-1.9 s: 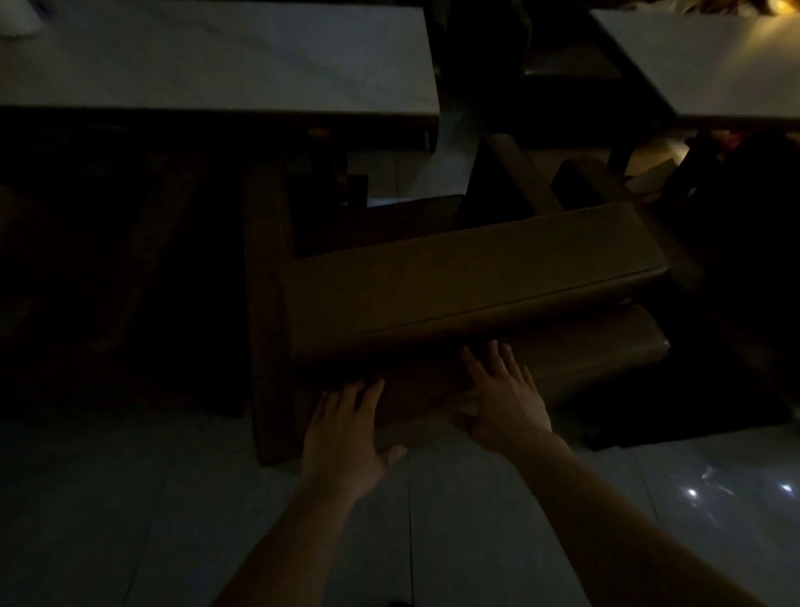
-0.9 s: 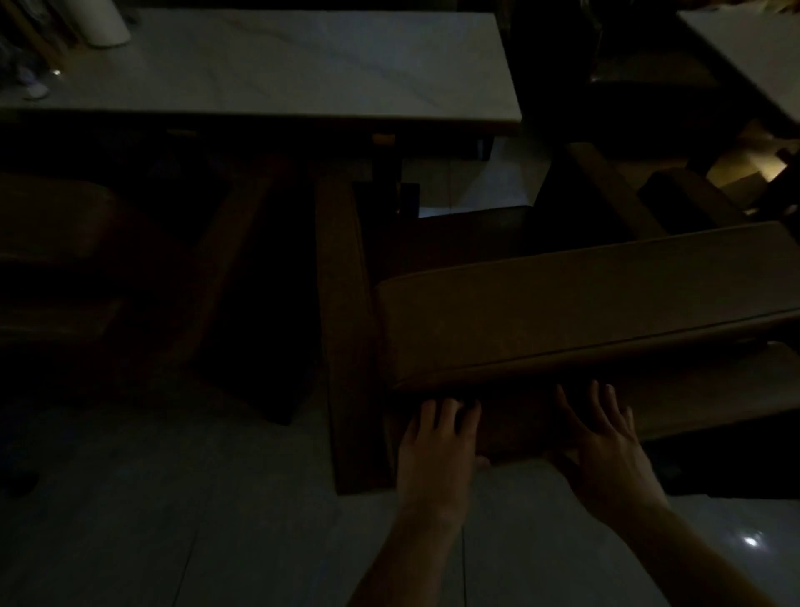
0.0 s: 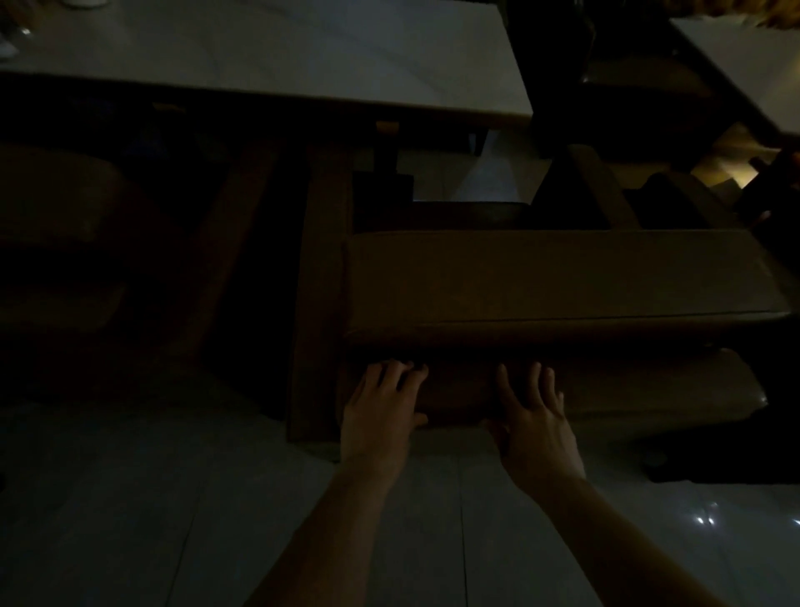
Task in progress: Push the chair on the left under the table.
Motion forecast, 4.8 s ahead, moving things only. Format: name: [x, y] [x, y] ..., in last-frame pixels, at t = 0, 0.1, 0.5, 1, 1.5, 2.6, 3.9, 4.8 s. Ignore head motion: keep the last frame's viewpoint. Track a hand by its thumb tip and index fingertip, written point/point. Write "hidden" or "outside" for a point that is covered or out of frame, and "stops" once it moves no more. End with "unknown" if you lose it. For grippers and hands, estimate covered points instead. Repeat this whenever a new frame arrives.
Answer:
brown leather armchair: [556, 283] [551, 278] [534, 276] [525, 283] stops
brown leather armchair: [738, 219] [738, 219] [738, 219] [738, 219] [738, 219] [738, 219] outside outside
left hand: [427, 408]/[426, 359] [416, 400]/[416, 352] [424, 411]/[412, 354] [647, 482]/[603, 361] outside outside outside outside
right hand: [484, 413]/[507, 360] [470, 407]/[496, 355] [467, 417]/[490, 351] [704, 484]/[738, 370] outside outside outside outside

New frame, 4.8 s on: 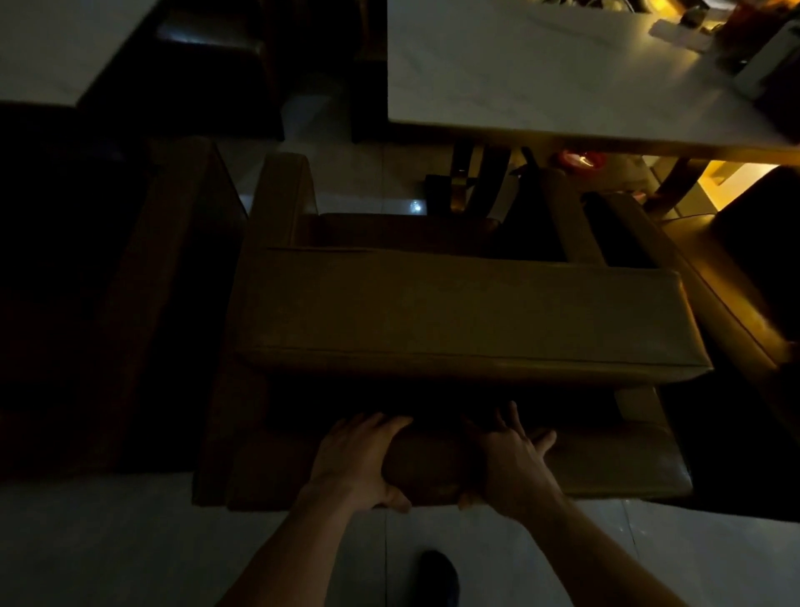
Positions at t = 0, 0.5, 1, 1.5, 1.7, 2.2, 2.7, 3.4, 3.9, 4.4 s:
brown leather armchair: [465, 315] [440, 275] [635, 310] stops
brown leather armchair: [750, 294] [750, 294] [750, 294] [750, 294] [750, 294] [750, 294] [750, 294] outside outside outside
left hand: [411, 501]/[411, 408] [463, 429]/[452, 341] [687, 467]/[676, 350] outside outside outside outside outside outside outside
right hand: [465, 493]/[458, 405] [482, 418]/[498, 345] [724, 466]/[753, 367] outside outside outside outside outside outside outside

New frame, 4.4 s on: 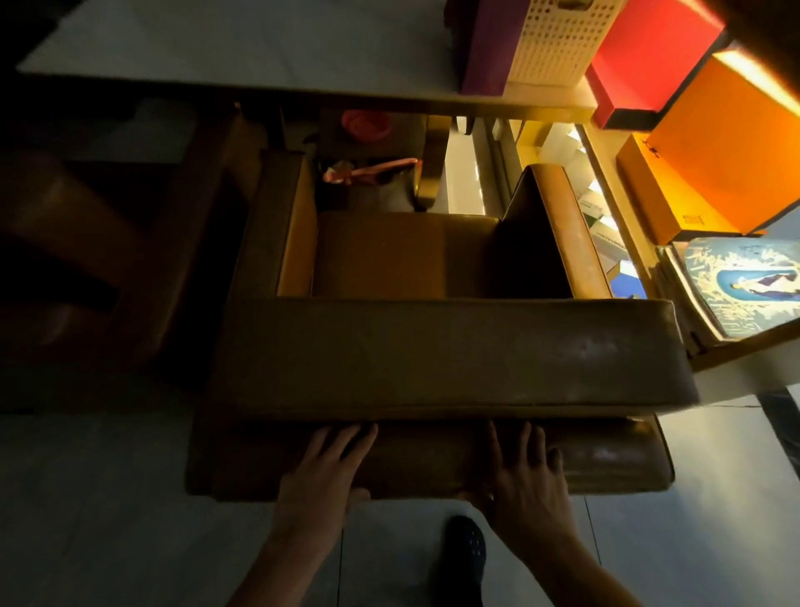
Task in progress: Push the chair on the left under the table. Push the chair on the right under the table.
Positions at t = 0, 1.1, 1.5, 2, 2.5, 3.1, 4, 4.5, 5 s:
brown leather armchair: [450, 350] [452, 228] [450, 244] [448, 241] [446, 234] [447, 240] [239, 233] stops
left hand: [377, 486]/[379, 419] [395, 321]/[395, 273] [384, 344]/[383, 295] [382, 342]/[383, 291] [385, 332]/[385, 285] [381, 339]/[382, 290] [341, 321]/[318, 262] outside outside
right hand: [454, 490]/[491, 415] [461, 323]/[489, 271] [453, 345]/[483, 295] [451, 344]/[481, 293] [451, 335]/[481, 286] [449, 341]/[479, 290] [387, 320]/[415, 277] outside/[94, 267] outside

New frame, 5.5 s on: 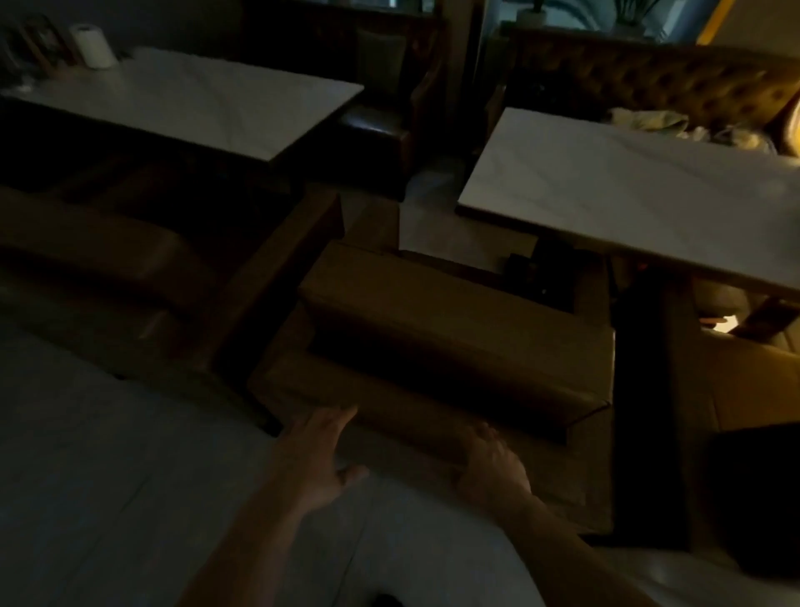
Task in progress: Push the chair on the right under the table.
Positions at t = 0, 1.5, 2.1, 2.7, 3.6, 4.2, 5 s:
brown leather armchair: [456, 325] [442, 320] [449, 294] [451, 300] [454, 299] [458, 312] [281, 279]
left hand: [367, 462]/[354, 397] [372, 424]/[383, 376] [379, 394]/[391, 349] [379, 403]/[388, 357] [382, 403]/[390, 356] [381, 406]/[390, 355] [128, 317]/[139, 270]
right hand: [446, 471]/[457, 421] [439, 459]/[475, 411] [441, 426]/[479, 383] [443, 435]/[478, 391] [445, 436]/[480, 391] [443, 433]/[481, 389] [175, 330]/[234, 299]

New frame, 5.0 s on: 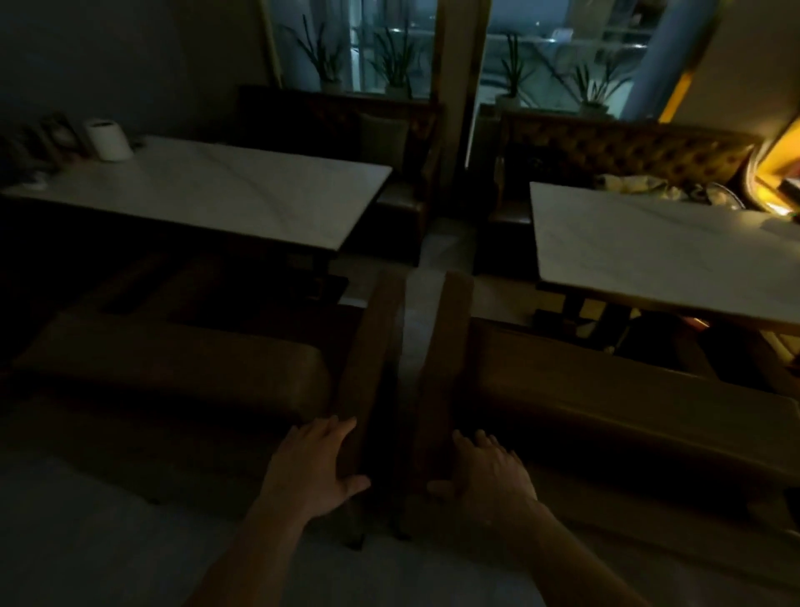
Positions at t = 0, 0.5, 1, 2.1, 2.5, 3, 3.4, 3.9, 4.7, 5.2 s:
brown leather armchair: [188, 369] [188, 369] [188, 369] [171, 362] [164, 363] [179, 334] [201, 326] [207, 326] [195, 323] [173, 333]
left hand: [373, 474]/[354, 410] [137, 470]/[124, 406] [56, 451]/[58, 405] [72, 441]/[96, 408] [64, 447]/[91, 410] [97, 399]/[118, 368] [125, 391]/[143, 361] [123, 391]/[139, 358] [108, 388]/[111, 351] [87, 400]/[94, 363]
right hand: [428, 483]/[454, 428] [173, 473]/[222, 410] [137, 461]/[176, 414] [151, 451]/[203, 422] [136, 454]/[190, 423] [158, 416]/[207, 390] [186, 405]/[233, 378] [185, 406]/[227, 371] [138, 396]/[176, 364] [117, 409]/[157, 376]

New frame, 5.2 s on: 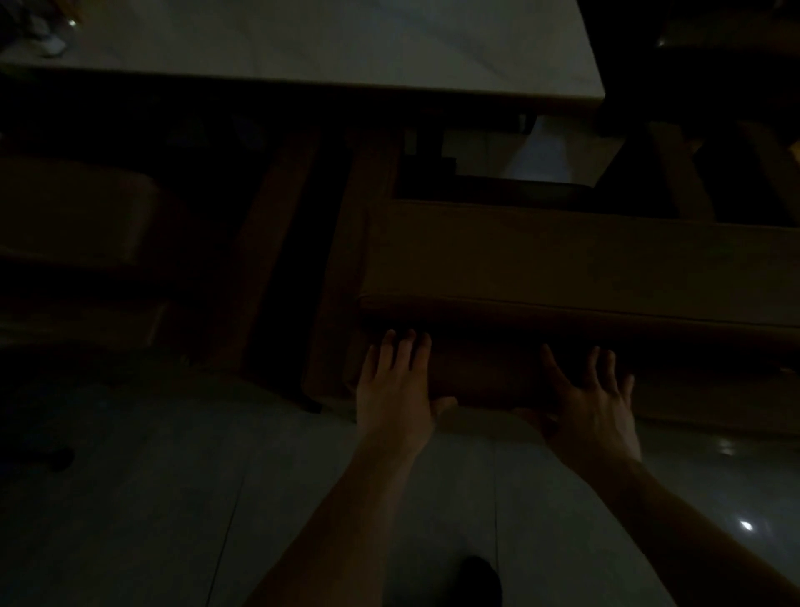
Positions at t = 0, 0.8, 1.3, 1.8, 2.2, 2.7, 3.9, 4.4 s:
brown leather armchair: [600, 269] [606, 272] [589, 282] [580, 261] [579, 259] [555, 261] [567, 263] [590, 262]
left hand: [456, 393]/[422, 333] [441, 390]/[415, 337] [429, 396]/[407, 343] [423, 372]/[401, 321] [425, 371]/[401, 319] [423, 374]/[400, 325] [436, 380]/[412, 330] [434, 371]/[413, 318]
right hand: [519, 403]/[550, 341] [512, 403]/[541, 343] [505, 409]/[535, 353] [497, 385]/[522, 331] [532, 393]/[565, 334] [556, 396]/[594, 340] [580, 396]/[607, 346] [580, 397]/[607, 341]

